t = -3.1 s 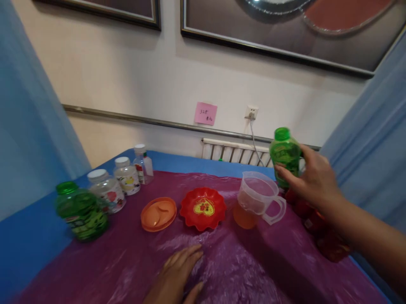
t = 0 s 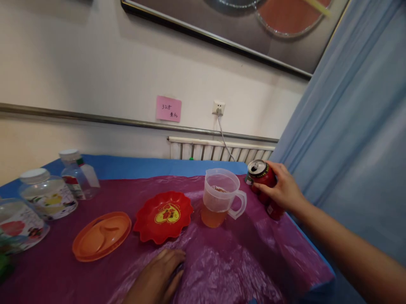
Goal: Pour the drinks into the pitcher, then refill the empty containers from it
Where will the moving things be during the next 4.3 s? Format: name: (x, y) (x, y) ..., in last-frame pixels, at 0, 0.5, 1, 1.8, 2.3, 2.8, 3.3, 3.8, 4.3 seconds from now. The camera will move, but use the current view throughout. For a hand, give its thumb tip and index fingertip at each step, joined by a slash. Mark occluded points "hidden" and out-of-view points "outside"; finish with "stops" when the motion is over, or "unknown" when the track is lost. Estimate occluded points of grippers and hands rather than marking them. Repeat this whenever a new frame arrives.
red cola can with black rim: (261, 176) (232, 169) (227, 170) (219, 175) (221, 170) (220, 173) (224, 174) (220, 172) (230, 171)
left hand: (180, 271)/(188, 263) (178, 274)/(186, 268) (176, 278)/(185, 269) (174, 280)/(186, 272) (173, 283)/(186, 276) (171, 287)/(186, 274) (172, 289)/(186, 276) (173, 286)/(187, 276) (171, 290)/(184, 279)
right hand: (257, 183)/(261, 164) (238, 173)/(225, 163) (226, 173)/(217, 172) (215, 180)/(215, 180) (219, 175)/(216, 176) (219, 177)/(215, 178) (226, 175)/(216, 175) (217, 177)/(212, 177) (233, 180)/(227, 166)

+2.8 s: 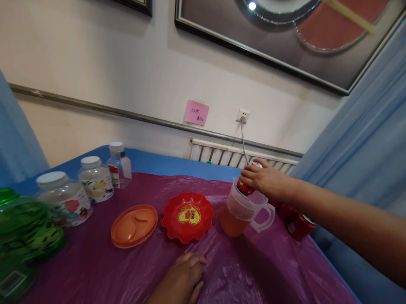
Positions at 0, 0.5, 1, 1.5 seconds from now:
red cola can with black rim: (249, 179) (254, 181) (251, 178) (259, 179)
right hand: (248, 183)/(244, 183) (256, 182)/(245, 180) (248, 183)/(242, 182) (261, 188)/(256, 173)

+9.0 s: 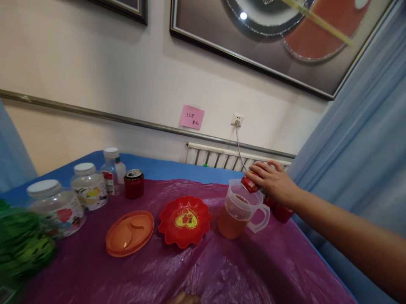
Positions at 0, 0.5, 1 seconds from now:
right hand: (257, 181)/(245, 175) (260, 182)/(249, 172) (247, 181)/(255, 167)

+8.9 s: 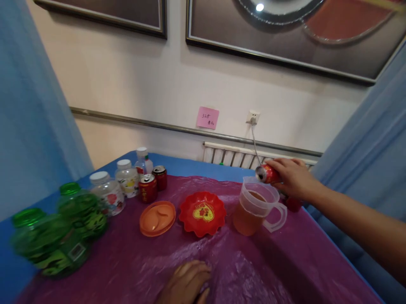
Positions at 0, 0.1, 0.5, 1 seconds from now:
red drink can: (269, 173) (273, 165) (195, 229) (122, 223)
right hand: (273, 178)/(264, 164) (266, 173)/(270, 156) (188, 261)/(196, 218) (163, 267)/(159, 244)

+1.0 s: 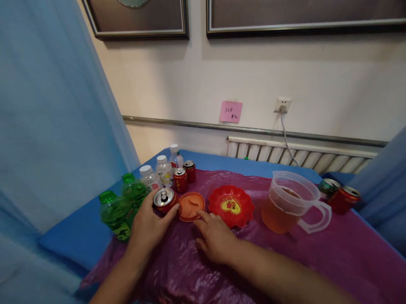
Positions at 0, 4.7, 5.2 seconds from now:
red drink can: (165, 203) (172, 187) (172, 187)
red drink can: (343, 199) (305, 159) (301, 165)
right hand: (198, 243)/(193, 224) (309, 163)/(286, 164) (309, 165)/(286, 165)

